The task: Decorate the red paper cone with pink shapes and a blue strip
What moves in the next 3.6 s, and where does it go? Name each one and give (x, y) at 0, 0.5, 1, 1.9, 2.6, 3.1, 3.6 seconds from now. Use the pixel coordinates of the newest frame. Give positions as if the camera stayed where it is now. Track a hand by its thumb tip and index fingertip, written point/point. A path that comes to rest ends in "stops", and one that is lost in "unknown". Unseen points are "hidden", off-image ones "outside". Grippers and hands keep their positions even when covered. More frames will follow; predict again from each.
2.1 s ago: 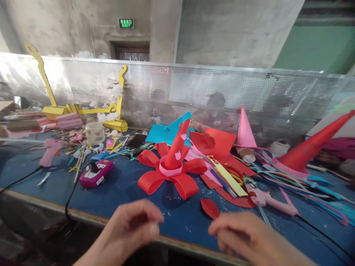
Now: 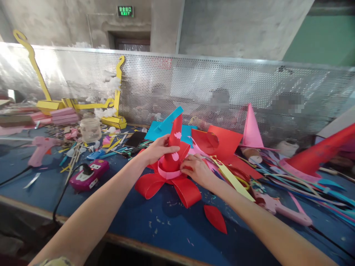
red paper cone hat with looped petals and blue strip: (172, 160) (173, 160) (177, 158) (186, 152) (196, 140) (193, 142) (191, 140)
left hand: (180, 149)/(179, 141) (183, 149)/(181, 142) (189, 143)/(186, 137) (171, 164)/(176, 167) (168, 156)/(172, 154) (187, 152)/(193, 146) (193, 156)/(190, 148)
right hand: (181, 169)/(180, 171) (182, 169)/(181, 174) (182, 161)/(184, 148) (185, 156)/(188, 145) (200, 134)/(196, 138) (200, 141)/(192, 136) (195, 133)/(191, 136)

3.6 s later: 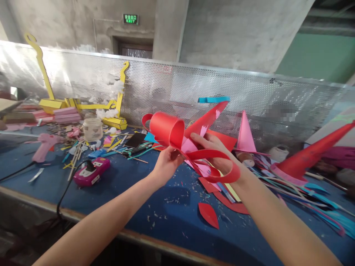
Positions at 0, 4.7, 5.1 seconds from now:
red paper cone hat with looped petals and blue strip: (189, 140) (182, 152) (183, 150)
left hand: (190, 155)/(187, 148) (168, 158)/(174, 161) (171, 157)/(176, 159)
right hand: (192, 135)/(189, 137) (205, 154)/(205, 163) (217, 145)/(215, 149)

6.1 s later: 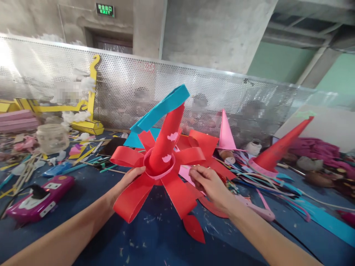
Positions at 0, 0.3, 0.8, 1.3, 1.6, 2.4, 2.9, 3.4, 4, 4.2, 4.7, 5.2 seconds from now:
red paper cone hat with looped petals and blue strip: (155, 153) (151, 151) (152, 153) (147, 146) (146, 146) (150, 147) (152, 150) (156, 156) (161, 157) (162, 156) (171, 165) (190, 164)
right hand: (189, 170)/(195, 180) (209, 164)/(215, 177) (176, 171)/(180, 176) (190, 189)/(196, 198) (189, 203)/(187, 208) (198, 203)/(195, 209) unknown

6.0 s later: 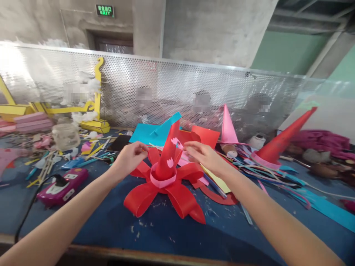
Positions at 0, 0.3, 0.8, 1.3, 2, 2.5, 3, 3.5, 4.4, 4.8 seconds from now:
red paper cone hat with looped petals and blue strip: (165, 167) (166, 167) (165, 168) (165, 168) (164, 162) (168, 172) (166, 177) (166, 175) (161, 182) (161, 181)
left hand: (150, 155)/(149, 152) (175, 165)/(168, 145) (172, 168)/(172, 146) (172, 168)/(170, 144) (171, 160)/(172, 144) (159, 174)/(178, 156) (163, 178)/(180, 157) (176, 164)/(173, 143) (169, 175)/(168, 155) (173, 169)/(168, 152)
right hand: (186, 149)/(182, 147) (191, 165)/(187, 167) (175, 176)/(174, 180) (177, 175)/(172, 177) (209, 146)/(204, 145) (198, 160)/(191, 161) (173, 181)/(172, 178) (178, 177)/(175, 171) (169, 182)/(169, 176) (169, 181)/(168, 176)

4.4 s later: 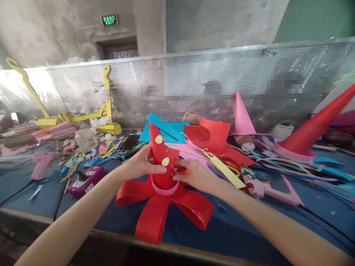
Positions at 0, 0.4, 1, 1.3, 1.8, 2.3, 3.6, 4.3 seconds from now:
red paper cone hat with looped petals and blue strip: (164, 177) (164, 176) (163, 174) (169, 173) (171, 173) (170, 174) (170, 171) (165, 170)
left hand: (169, 170)/(169, 151) (172, 164)/(169, 149) (174, 159)/(171, 143) (177, 161)/(174, 142) (182, 162)/(179, 148) (183, 162)/(181, 148) (171, 157)/(180, 139) (162, 115)/(161, 107)
right hand: (173, 178)/(173, 171) (174, 176)/(173, 172) (176, 129)/(174, 136) (179, 133)/(179, 142) (173, 119)/(171, 117) (174, 118)/(173, 121) (186, 143)/(181, 138) (186, 146)/(174, 143)

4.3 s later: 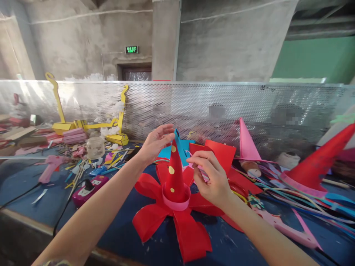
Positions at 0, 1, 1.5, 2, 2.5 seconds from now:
left hand: (175, 135)/(174, 128) (183, 145)/(177, 132) (173, 139)/(173, 131) (177, 145)/(177, 147) (181, 147)/(186, 143)
right hand: (196, 166)/(187, 162) (180, 158)/(178, 155) (181, 152)/(183, 152) (179, 151)/(184, 153) (184, 151)/(183, 155)

